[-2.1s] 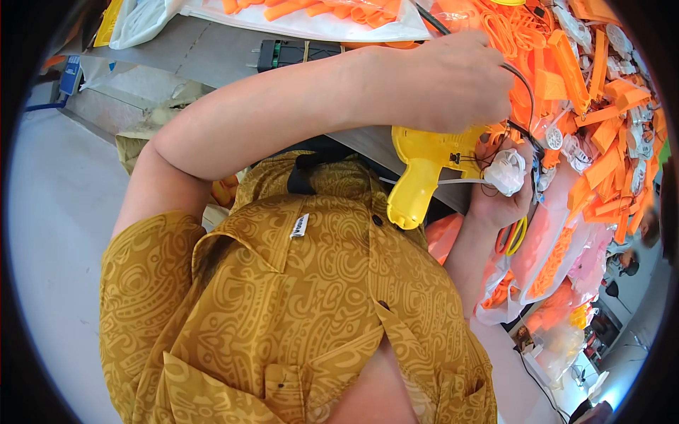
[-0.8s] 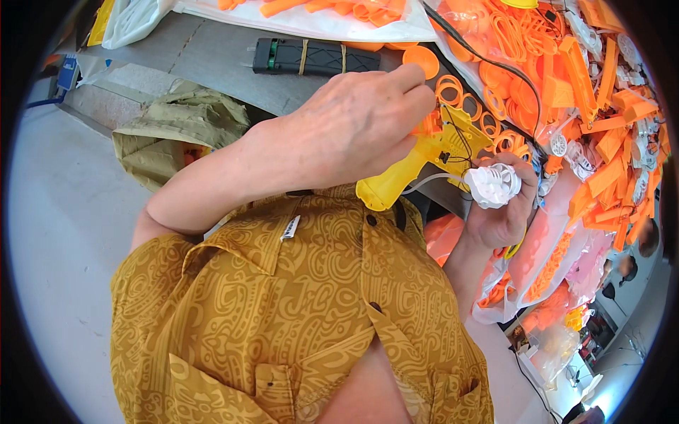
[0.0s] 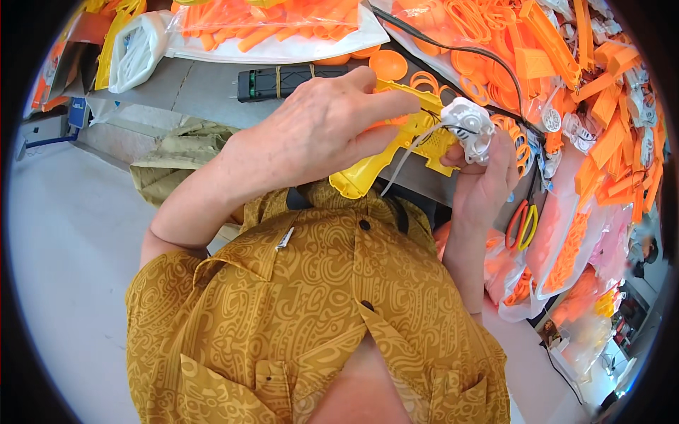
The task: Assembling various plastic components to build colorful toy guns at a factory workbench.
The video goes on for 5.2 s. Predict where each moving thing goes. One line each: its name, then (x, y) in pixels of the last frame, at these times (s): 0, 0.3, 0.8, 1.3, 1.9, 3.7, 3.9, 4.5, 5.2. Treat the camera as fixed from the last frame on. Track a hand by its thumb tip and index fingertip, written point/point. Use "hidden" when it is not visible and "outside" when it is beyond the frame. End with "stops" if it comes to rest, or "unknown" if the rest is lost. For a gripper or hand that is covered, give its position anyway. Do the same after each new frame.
yellow toy gun shell half: (412, 129) (409, 125) (403, 127) (403, 125) (406, 131) (420, 125) (426, 136) stops
white motor mechanism with tube: (468, 127) (460, 123) (452, 115) (445, 113) (444, 116) (454, 106) (452, 102) (452, 101) (451, 94)
orange battery compartment: (388, 121) (388, 114) (374, 116) (373, 117) (362, 147) (349, 152) hidden hidden hidden
left hand: (383, 135)/(413, 102) (386, 126)/(401, 99) (383, 126)/(389, 91) (390, 117)/(383, 94) (383, 116)/(396, 98) (421, 100)/(427, 91) (420, 111)/(424, 106) stops
right hand: (502, 139)/(484, 127) (497, 135)/(476, 128) (470, 134)/(464, 108) (457, 133)/(459, 107) (457, 133)/(459, 107) (459, 96)/(462, 83) (458, 94)/(462, 78) (465, 95)/(464, 76) (451, 91)/(464, 75)

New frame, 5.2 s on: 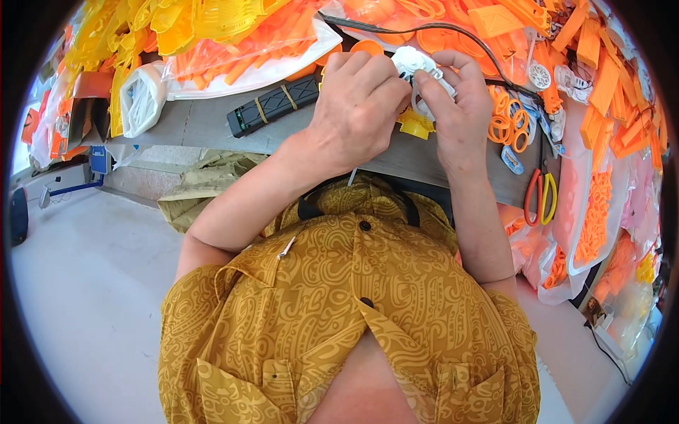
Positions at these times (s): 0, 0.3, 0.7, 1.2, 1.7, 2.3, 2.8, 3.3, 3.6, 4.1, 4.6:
yellow toy gun shell half: (411, 122) (401, 120) (399, 122) (397, 134) (393, 136) (393, 116) (410, 102) (386, 85) (378, 80) (378, 82) (380, 98)
white motor mechanism with tube: (421, 76) (418, 78) (419, 93) (415, 110) (405, 101) (382, 70) (383, 69) (380, 48) (381, 39) (384, 40) (386, 57)
orange battery compartment: hidden (332, 159) (334, 146) (340, 167) (336, 163) (327, 154) (343, 141) (333, 128) (329, 122) (329, 124) (324, 132)
left hand: (396, 100)/(398, 95) (389, 100)/(396, 86) (387, 99)/(415, 63) (381, 109)/(412, 81) (375, 106)/(397, 71) (370, 94)/(371, 43) (359, 84)/(365, 32) (374, 71)/(381, 25) (368, 62)/(370, 26) (371, 69)/(375, 28) (348, 83)/(364, 46)
right hand: (419, 74)/(432, 54) (419, 75)/(426, 54) (412, 79)/(415, 57) (409, 93)/(405, 68) (408, 160)/(420, 94) (397, 135)/(414, 51) (394, 110)/(423, 13) (385, 106)/(418, 7) (378, 90)/outside (380, 86)/(417, 0) (369, 109)/(422, 18)

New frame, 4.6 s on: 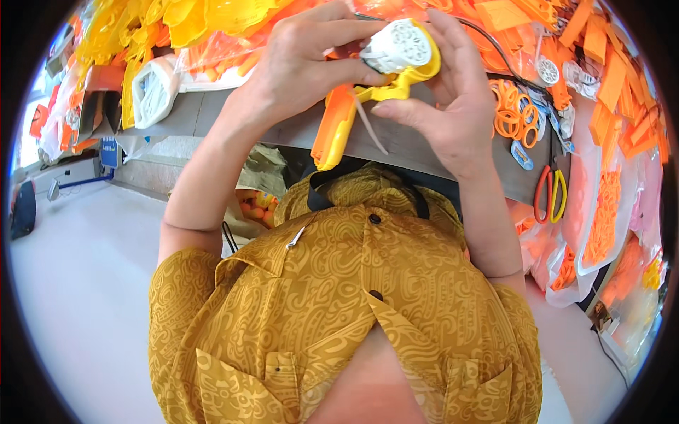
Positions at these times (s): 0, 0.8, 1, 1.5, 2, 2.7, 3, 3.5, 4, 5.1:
yellow toy gun shell half: (390, 87) (414, 115) (412, 110) (399, 105) (402, 85) stops
white motor mechanism with tube: (397, 49) (432, 95) (427, 90) (412, 84) (413, 73) (435, 74) stops
orange battery compartment: (335, 119) (339, 144) (337, 138) (348, 112) (375, 102) stops
left hand: (360, 74)/(375, 38) (400, 95)/(417, 76) (395, 89)/(408, 75) (369, 100)/(381, 58) (375, 117)/(378, 67) (390, 98)/(395, 61) (383, 87)/(396, 58) (390, 91)/(395, 59) (391, 91)/(398, 57) (395, 198)/(409, 185)
right hand: (380, 97)/(432, 12) (406, 135)/(449, 66) (411, 123)/(447, 62) (420, 123)/(449, 75) (421, 89)/(421, 62) (414, 150)/(414, 135) (363, 197)/(357, 174) (417, 194)/(423, 186) (434, 183)/(434, 175) (551, 187)/(561, 175)

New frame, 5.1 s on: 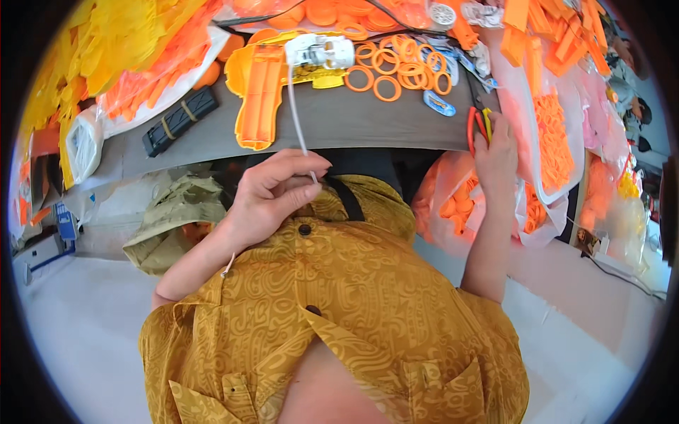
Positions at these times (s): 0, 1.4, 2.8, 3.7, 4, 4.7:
white motor mechanism with tube: (319, 52) (319, 52) (319, 52) (319, 52) (330, 54) (336, 53)
orange battery compartment: (261, 95) (261, 95) (261, 95) (261, 95) (274, 81) (282, 78)
red and yellow scissors: (477, 117) (373, 205) (386, 187) (481, 116) (476, 119) (475, 99)
left hand: (315, 184)/(326, 167) (319, 173)/(337, 156) (336, 194)/(347, 172) (211, 153)/(223, 133) (278, 144)/(308, 125) (311, 165)/(340, 124)
right hand: (486, 131)/(493, 115) (360, 237)/(363, 193) (369, 212)/(376, 172) (487, 122)/(498, 103) (479, 128)/(492, 114) (478, 114)/(488, 100)

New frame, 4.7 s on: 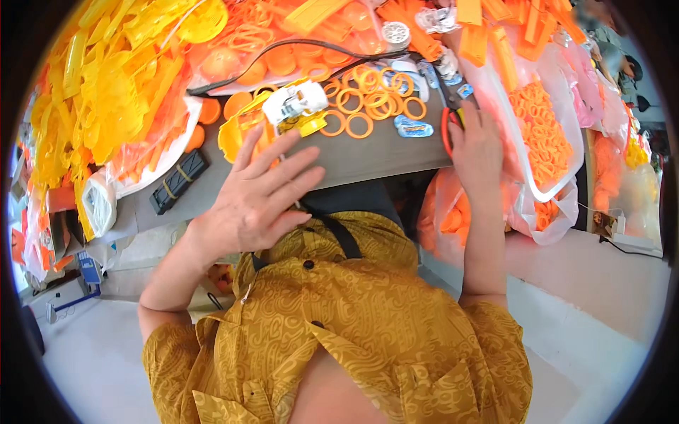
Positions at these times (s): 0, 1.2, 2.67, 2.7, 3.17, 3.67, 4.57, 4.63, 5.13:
yellow toy gun shell half: (265, 125) (268, 118) (268, 118) (268, 118) (268, 118) (268, 118) (268, 118) (268, 118) (284, 130)
white motor mechanism with tube: (295, 104) (297, 101) (297, 101) (297, 101) (297, 101) (297, 101) (297, 101) (297, 101) (306, 96)
orange battery compartment: (255, 136) (251, 129) (251, 129) (251, 129) (251, 129) (251, 129) (251, 129) (251, 129) (266, 172)
translucent round plastic cap: hidden hidden (345, 129) (345, 130) (341, 127) (319, 134) (310, 128) (309, 127) (304, 124)
left hand: (295, 209)/(313, 169) (316, 159)/(319, 148) (314, 150)/(310, 148) (314, 150)/(310, 148) (316, 143)/(313, 143) (305, 137)/(304, 129) (319, 168)/(319, 157) (318, 162)/(317, 151) (306, 138)/(300, 111)
right hand: (455, 124)/(464, 107) (516, 122)/(517, 121) (350, 121)/(339, 109) (349, 121)/(338, 109) (343, 121)/(336, 107) (330, 121)/(323, 115) (328, 162)/(321, 158) (334, 159)/(327, 155) (388, 96)/(373, 99)

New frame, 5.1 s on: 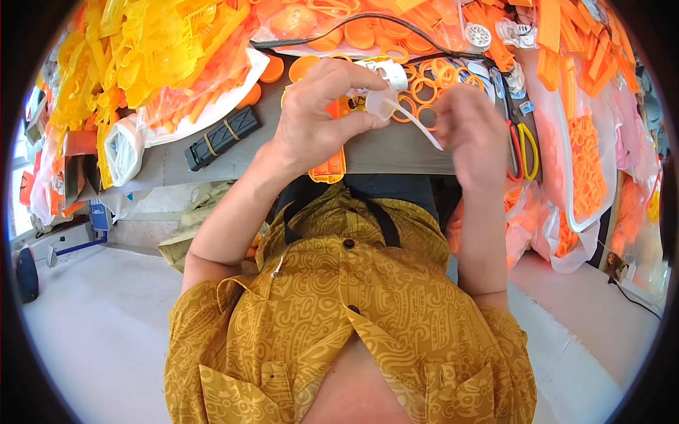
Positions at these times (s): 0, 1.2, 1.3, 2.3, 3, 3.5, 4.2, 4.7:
yellow toy gun shell half: (348, 104) (345, 103) (345, 101) (339, 94) (337, 100) (320, 110) (314, 113) (316, 117)
white motor mechanism with tube: (384, 74) (365, 77) (366, 76) (371, 82) (371, 84) (361, 74) stops
orange battery compartment: (330, 143) (300, 150) (299, 150) (299, 153) (300, 160) (278, 144) (278, 146) (288, 154)
translucent round plastic cap: (381, 103) (366, 105) (364, 105) (364, 105) (363, 108) (351, 92) (345, 91) (350, 95)
left hand: (377, 117)/(381, 88) (350, 112)/(366, 94) (348, 109)/(364, 90) (366, 99)/(379, 82) (363, 108)/(376, 89) (347, 93)/(361, 68) (326, 95)/(342, 71) (332, 102)/(346, 81)
right hand: (466, 96)/(450, 94) (403, 122)/(389, 101) (405, 122)/(388, 101) (387, 134)/(377, 103) (385, 137)/(376, 103) (361, 149)/(369, 93) (360, 145)/(360, 93) (361, 147)/(367, 92)

